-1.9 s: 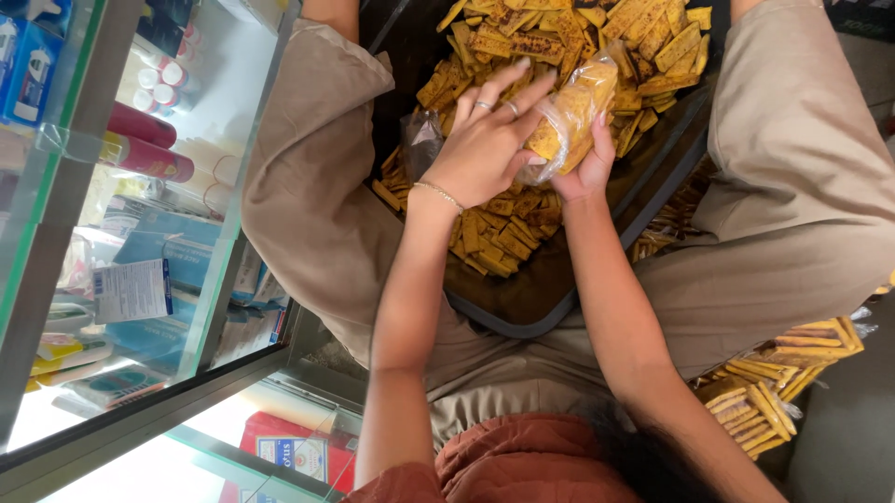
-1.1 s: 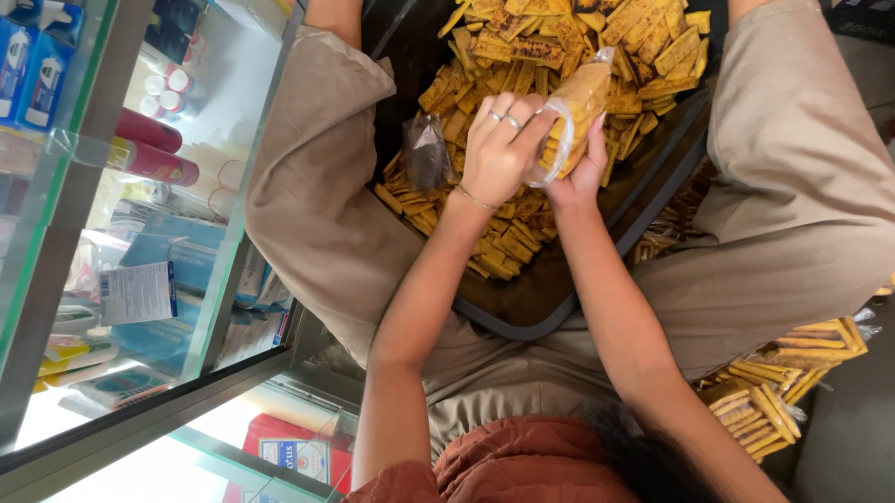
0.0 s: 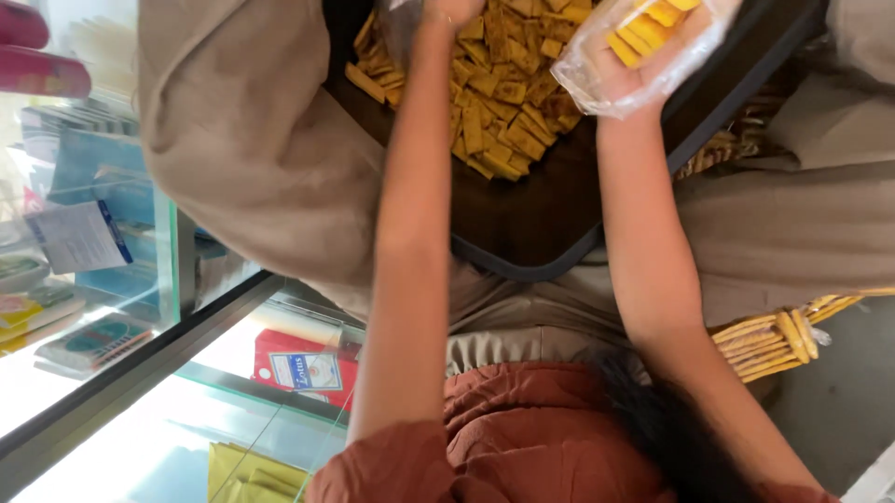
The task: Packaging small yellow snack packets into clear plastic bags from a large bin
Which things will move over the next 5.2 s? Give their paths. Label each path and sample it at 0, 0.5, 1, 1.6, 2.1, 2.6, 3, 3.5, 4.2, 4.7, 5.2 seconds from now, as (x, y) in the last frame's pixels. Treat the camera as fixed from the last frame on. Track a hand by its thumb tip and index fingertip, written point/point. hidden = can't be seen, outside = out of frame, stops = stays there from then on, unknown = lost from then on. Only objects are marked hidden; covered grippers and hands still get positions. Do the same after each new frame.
clear plastic bag of yellow snack slices: (650, 35) (667, 34) (612, 5) outside outside outside outside outside outside outside outside
yellow snack slice: hidden hidden hidden (505, 24) (536, 101) (553, 72) (567, 62) hidden hidden (538, 61) (537, 32)
left hand: (500, 12)/outside (489, 123)/(470, 119) (474, 102)/(471, 101) (464, 65)/(466, 25) (504, 96)/(517, 81) (523, 78)/(546, 44) (564, 109)/(573, 34) (564, 85)/outside (576, 51)/(575, 9) (552, 75)/(535, 55) (521, 60)/(527, 13)
right hand: (624, 23)/outside outside outside outside outside outside outside outside outside outside outside

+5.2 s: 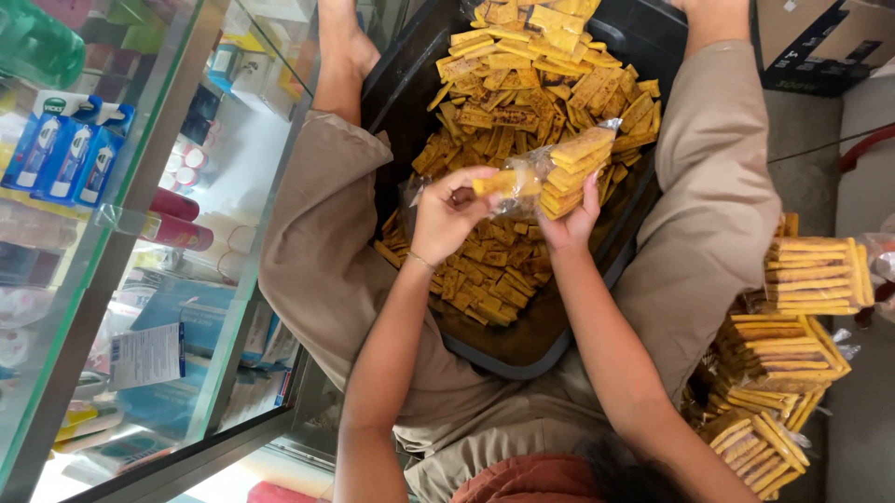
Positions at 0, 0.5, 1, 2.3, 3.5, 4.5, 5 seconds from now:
clear plastic bag of yellow snack slices: (568, 170) (571, 168) (568, 165) (548, 182) (544, 189) (532, 207) (520, 204)
yellow snack slice: (503, 183) (510, 190) (519, 182) (524, 192) (510, 173) (508, 180) (491, 168)
left hand: (497, 198)/(496, 174) (507, 206)/(505, 179) (517, 202)/(512, 174) (522, 223)/(517, 197) (488, 181)/(486, 179) (491, 179)/(493, 165) (475, 169)/(472, 157)
right hand: (600, 172)/(578, 151) (601, 172)/(582, 151) (596, 171)/(575, 151) (574, 179)/(553, 165) (558, 201)/(554, 175) (582, 181)/(544, 179) (527, 228)/(543, 164)

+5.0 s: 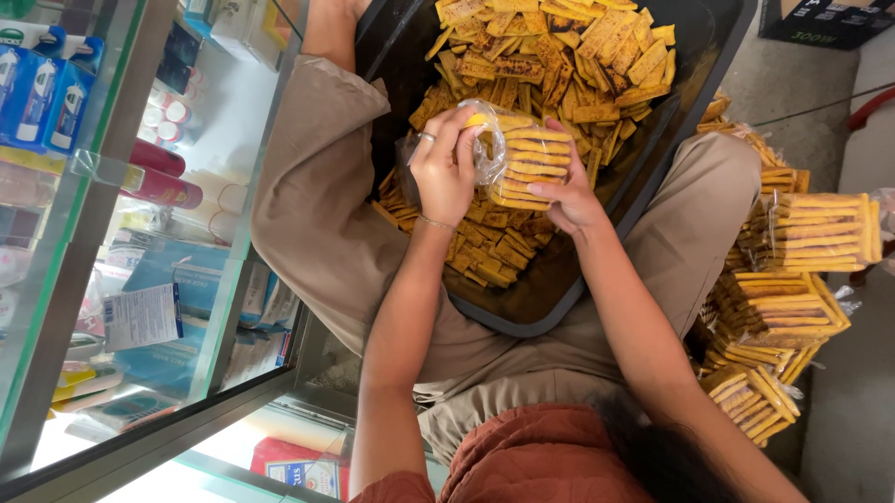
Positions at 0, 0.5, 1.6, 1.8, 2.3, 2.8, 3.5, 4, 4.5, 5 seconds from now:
clear plastic bag of yellow snack slices: (526, 163) (528, 165) (555, 152) (558, 152) (576, 139) (616, 142) (651, 147) (620, 130) (610, 121) (606, 127)
yellow snack slice: (496, 122) (498, 124) (540, 145) (541, 141) (582, 125) hidden hidden hidden hidden hidden
left hand: (480, 123)/(477, 109) (478, 126)/(475, 113) (527, 161)/(532, 141) (523, 164)/(532, 129) (534, 114)/(571, 108) (456, 103)/(450, 105) (565, 209)/(548, 203) (553, 186)/(555, 182) unknown
right hand: (532, 191)/(549, 122) (534, 184)/(555, 121) (601, 134)/(567, 137) (605, 132)/(571, 144) (611, 142)/(600, 183) (635, 144)/(603, 117) (660, 144)/(619, 114) (644, 145)/(615, 127) (648, 131)/(620, 118) (636, 140)/(620, 110)

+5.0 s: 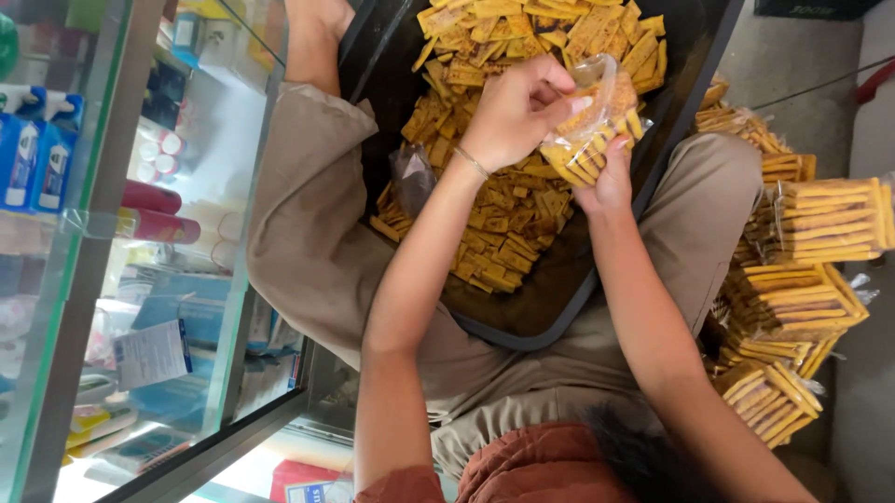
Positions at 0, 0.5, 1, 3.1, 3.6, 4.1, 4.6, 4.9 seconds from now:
clear plastic bag of yellow snack slices: (593, 129) (604, 125) (593, 130) (641, 71) (626, 80) (585, 80) (590, 93) (604, 95)
browned yellow snack slice: (593, 103) (596, 107) hidden (638, 50) (623, 62) (582, 82) (589, 89) (613, 87)
left hand: (576, 110)/(570, 99) (554, 135)/(570, 93) (568, 110)/(578, 113) (591, 127)/(592, 86) (595, 142)/(584, 81) (600, 146)/(586, 90) (459, 57)/(454, 25) (570, 20)/(631, 95)

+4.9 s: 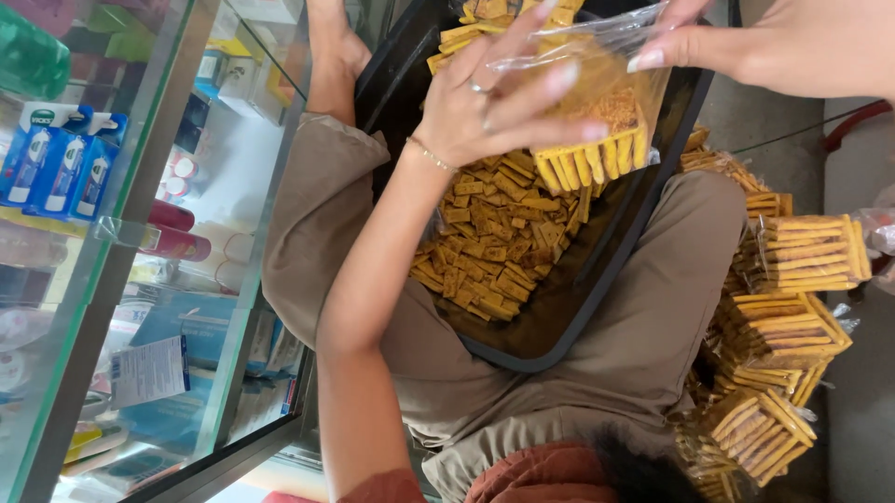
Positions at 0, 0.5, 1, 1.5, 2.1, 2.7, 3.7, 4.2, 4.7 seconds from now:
clear plastic bag of yellow snack slices: (593, 119) (569, 151) (545, 167) (556, 159) (556, 194) (610, 209) (624, 49) (597, 189) (563, 174)
browned yellow snack slice: (601, 112) (573, 148) (552, 155) (570, 145) (591, 171) (609, 193) (610, 171) (611, 156) hidden
left hand: (561, 52)/(614, 116) (567, 86)/(578, 83) (561, 127)/(572, 136) (562, 112)/(564, 128) (563, 122)/(551, 127) (570, 179)/(574, 184) (597, 111)/(612, 105) (615, 82)/(603, 86) (566, 129)/(540, 125)
right hand: (648, 51)/(670, 44) (660, 59)/(653, 71) (583, 111)/(555, 148) (609, 68)/(603, 73) (621, 138)/(594, 166) (641, 169)/(666, 186) (637, 89)/(631, 92) (653, 67)/(688, 94) (613, 120)/(614, 154)

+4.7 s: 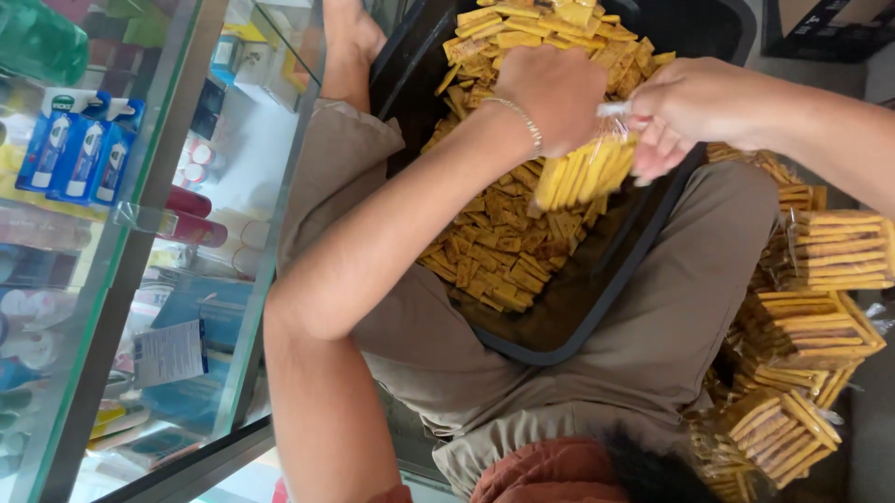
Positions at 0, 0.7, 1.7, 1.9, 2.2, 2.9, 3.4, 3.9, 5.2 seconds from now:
clear plastic bag of yellow snack slices: (585, 165) (647, 25) (633, 195) (624, 206) (626, 205) (621, 194) (627, 199) (632, 209) (626, 175)
left hand: (591, 117)/(564, 113) (583, 58)/(612, 65) (600, 145)/(595, 160) (592, 162)/(589, 168) (602, 173)/(604, 183) (613, 171)/(605, 140) (614, 170)/(623, 162) (623, 186)/(613, 137) (608, 171)/(602, 135)
right hand: (641, 109)/(640, 145) (634, 78)/(616, 106) (651, 114)/(638, 134) (634, 152)/(624, 137) (636, 154)/(629, 134) (652, 143)/(645, 135) (653, 152)/(634, 146) (629, 182)/(618, 175) (648, 136)/(648, 142)

